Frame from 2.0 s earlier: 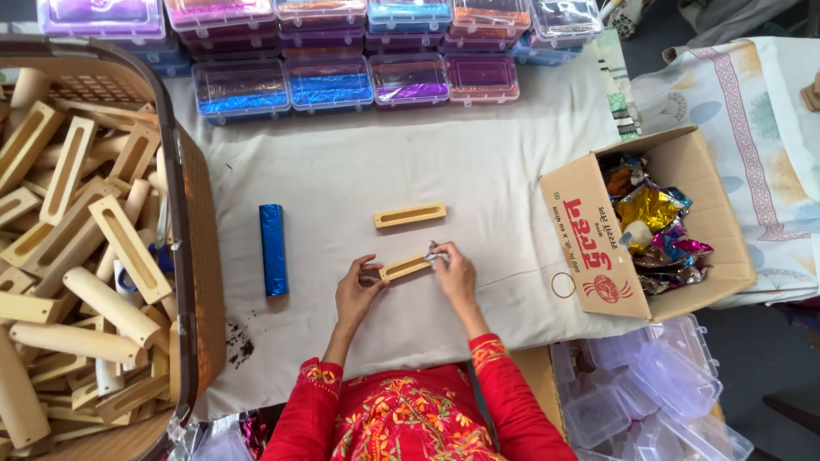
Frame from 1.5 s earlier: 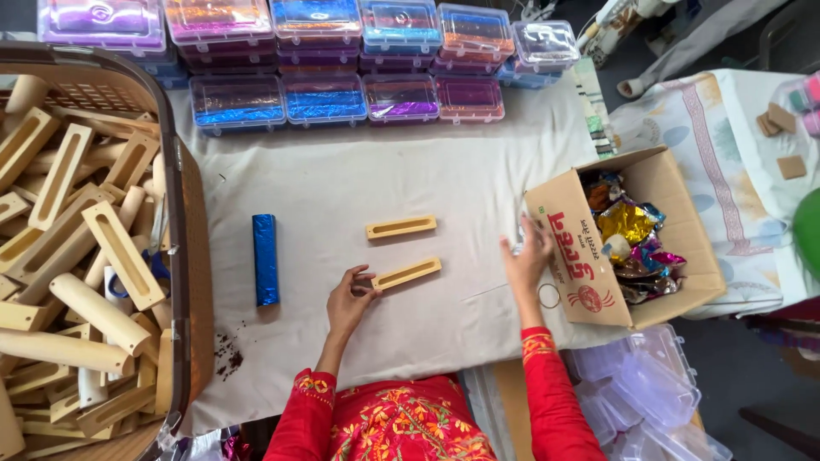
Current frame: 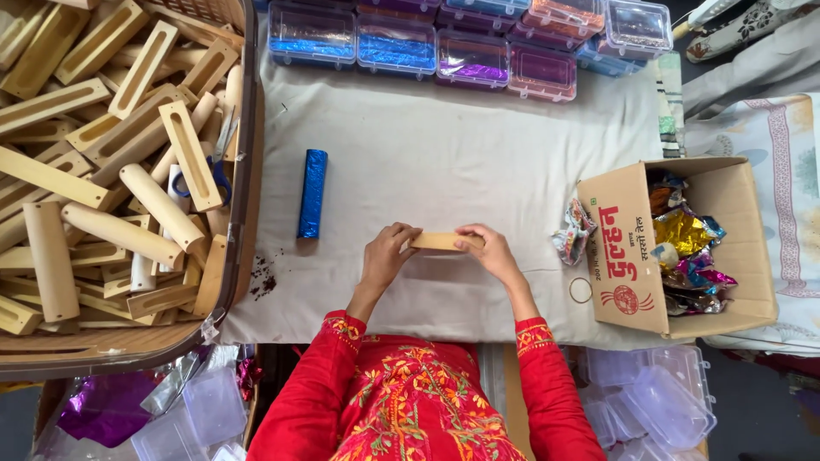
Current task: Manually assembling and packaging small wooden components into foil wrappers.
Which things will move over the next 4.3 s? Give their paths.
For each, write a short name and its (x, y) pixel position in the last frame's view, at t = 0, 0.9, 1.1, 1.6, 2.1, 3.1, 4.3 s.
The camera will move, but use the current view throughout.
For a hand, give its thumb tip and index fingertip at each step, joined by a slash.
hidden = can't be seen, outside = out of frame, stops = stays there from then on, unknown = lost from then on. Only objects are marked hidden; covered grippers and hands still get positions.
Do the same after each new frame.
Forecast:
slotted wooden piece: (443, 241) (443, 239) (445, 239) (443, 235) (445, 238) (452, 242) (445, 224)
left hand: (416, 250)/(419, 231) (410, 250)/(408, 216) (408, 250)/(408, 217) (407, 247)/(405, 221) (407, 250)/(408, 230) (416, 254)/(414, 235) (388, 264)/(368, 237)
right hand: (455, 241)/(457, 234) (464, 250)/(461, 230) (468, 250)/(466, 229) (473, 250)/(475, 224) (473, 246)/(475, 227) (477, 264)/(485, 230) (683, 269)/(687, 265)

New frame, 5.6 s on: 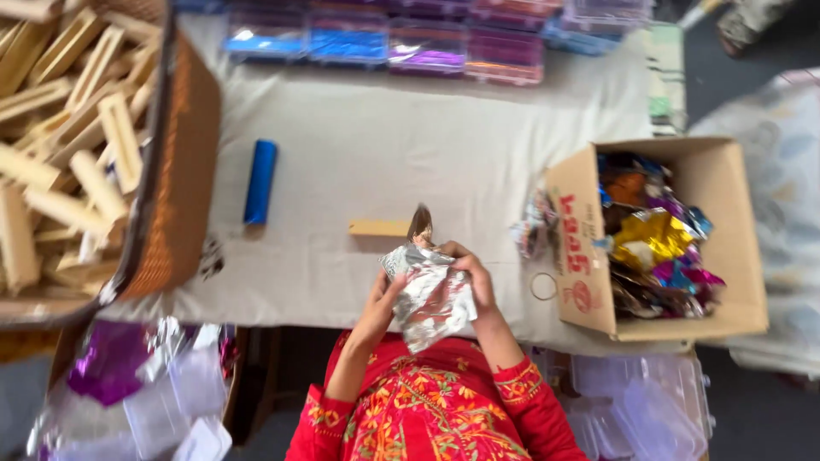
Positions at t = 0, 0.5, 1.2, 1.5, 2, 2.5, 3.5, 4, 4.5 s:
copper and silver foil wrapper: (428, 292) (339, 306) (372, 298) (394, 288) (403, 277) (416, 271) (384, 208) (368, 217) (367, 220)
left hand: (397, 277)/(405, 263) (318, 294)/(290, 259) (339, 291)/(332, 266) (328, 276)/(325, 255) (328, 260)/(335, 258) (363, 261)/(355, 234) (402, 248)/(391, 220) (403, 263)/(401, 224) (386, 254)/(384, 221)
right hand: (456, 262)/(446, 263) (380, 328)/(397, 276) (413, 265)/(416, 259) (450, 254)/(452, 249) (468, 241)/(466, 239) (483, 231)/(493, 224) (409, 244)/(445, 210) (416, 244)/(419, 215) (421, 245)/(416, 203)

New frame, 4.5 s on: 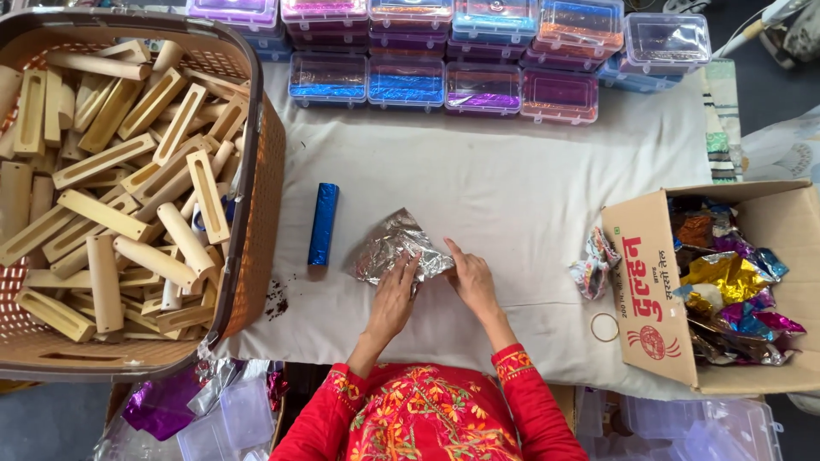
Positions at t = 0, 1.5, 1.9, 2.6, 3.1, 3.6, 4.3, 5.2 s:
copper and silver foil wrapper: (398, 251) (433, 271) (444, 275) (444, 265) (444, 270) (449, 282) (454, 285) (450, 262)
left hand: (414, 286)/(415, 253) (411, 300)/(404, 277) (399, 293)/(403, 264) (414, 283)/(411, 264) (410, 287)/(407, 269) (407, 295)/(412, 283) (413, 287)/(412, 286) (417, 277)/(419, 267)
right hand: (449, 280)/(448, 238) (445, 285)/(448, 266) (446, 286)/(446, 275) (444, 289)/(453, 266) (457, 294)/(458, 269) (461, 297)/(460, 277) (463, 298)/(462, 281) (460, 271)/(460, 260)

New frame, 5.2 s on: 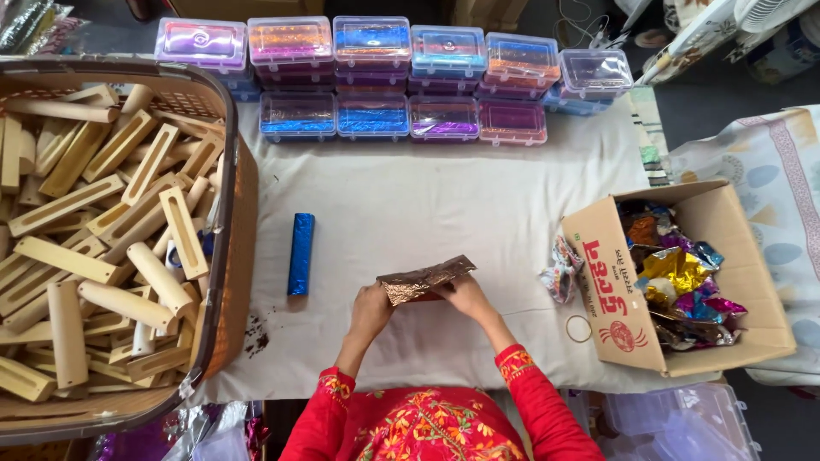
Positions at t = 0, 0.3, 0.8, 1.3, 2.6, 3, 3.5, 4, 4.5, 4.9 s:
left hand: (394, 298)/(394, 288) (405, 291)/(410, 273) (406, 296)/(411, 281) (409, 296)/(411, 282) (401, 295)/(399, 279) (401, 290)/(397, 279) (392, 300)/(388, 281) (386, 307)/(381, 290) (385, 302)/(372, 282) (386, 298)/(373, 284)

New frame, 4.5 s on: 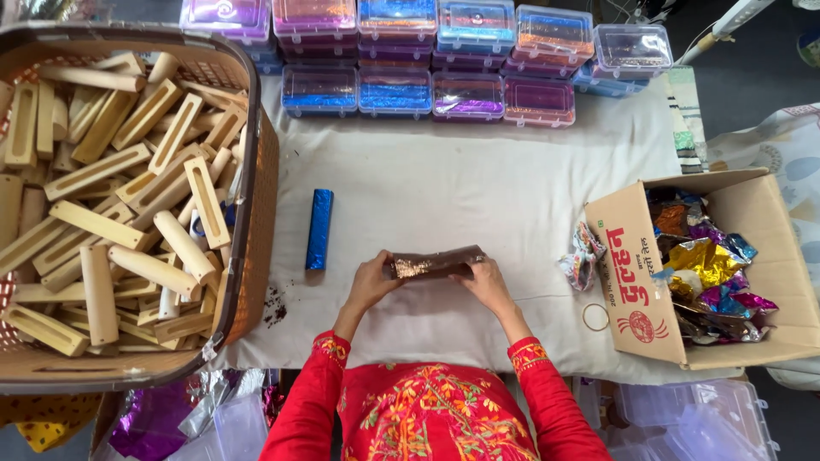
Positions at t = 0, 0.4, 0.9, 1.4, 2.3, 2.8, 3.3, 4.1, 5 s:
copper and silver foil wrapper: (436, 264) (433, 263) (432, 251) (435, 257) (430, 266) (438, 265) (436, 261) (432, 256) (352, 221)
left hand: (406, 279)/(393, 259) (407, 276)/(394, 260) (406, 270)/(389, 251) (405, 267)/(394, 236) (392, 267)/(408, 258) (396, 271)/(411, 255) (412, 265)/(423, 254) (410, 265)/(419, 240) (346, 245)/(331, 230)
right hand: (451, 276)/(454, 258) (452, 272)/(459, 254) (453, 266)/(460, 249) (451, 261)/(476, 232) (449, 272)/(453, 257) (443, 271)/(436, 260) (440, 264)/(435, 255) (440, 260)/(434, 241) (454, 257)/(466, 237)

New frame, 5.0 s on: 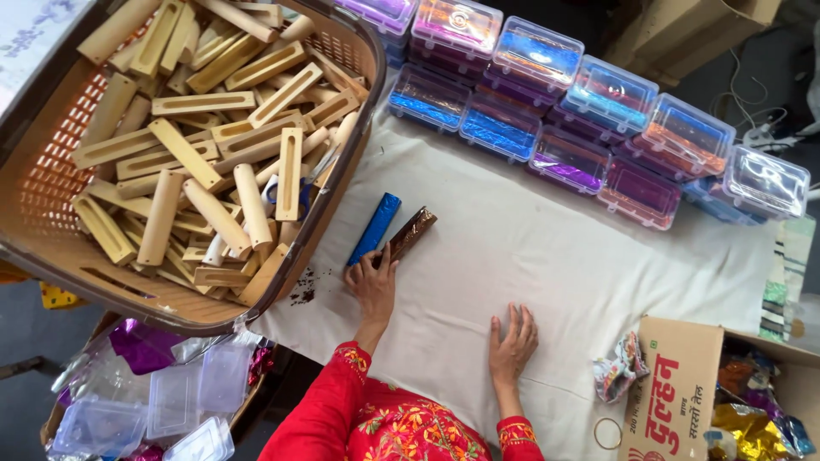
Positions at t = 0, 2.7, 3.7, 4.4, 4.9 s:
crumpled printed foil cone: (619, 368) (578, 316) (484, 273) (485, 275) (483, 281)
left hand: (396, 263)/(387, 244) (441, 390)/(452, 359) (214, 262)/(216, 256) (265, 275)/(258, 273) (292, 294)/(281, 277)
right hand: (495, 318)/(513, 303) (554, 310)/(553, 306) (480, 281)/(488, 278) (479, 282)/(485, 280) (478, 288)/(483, 284)

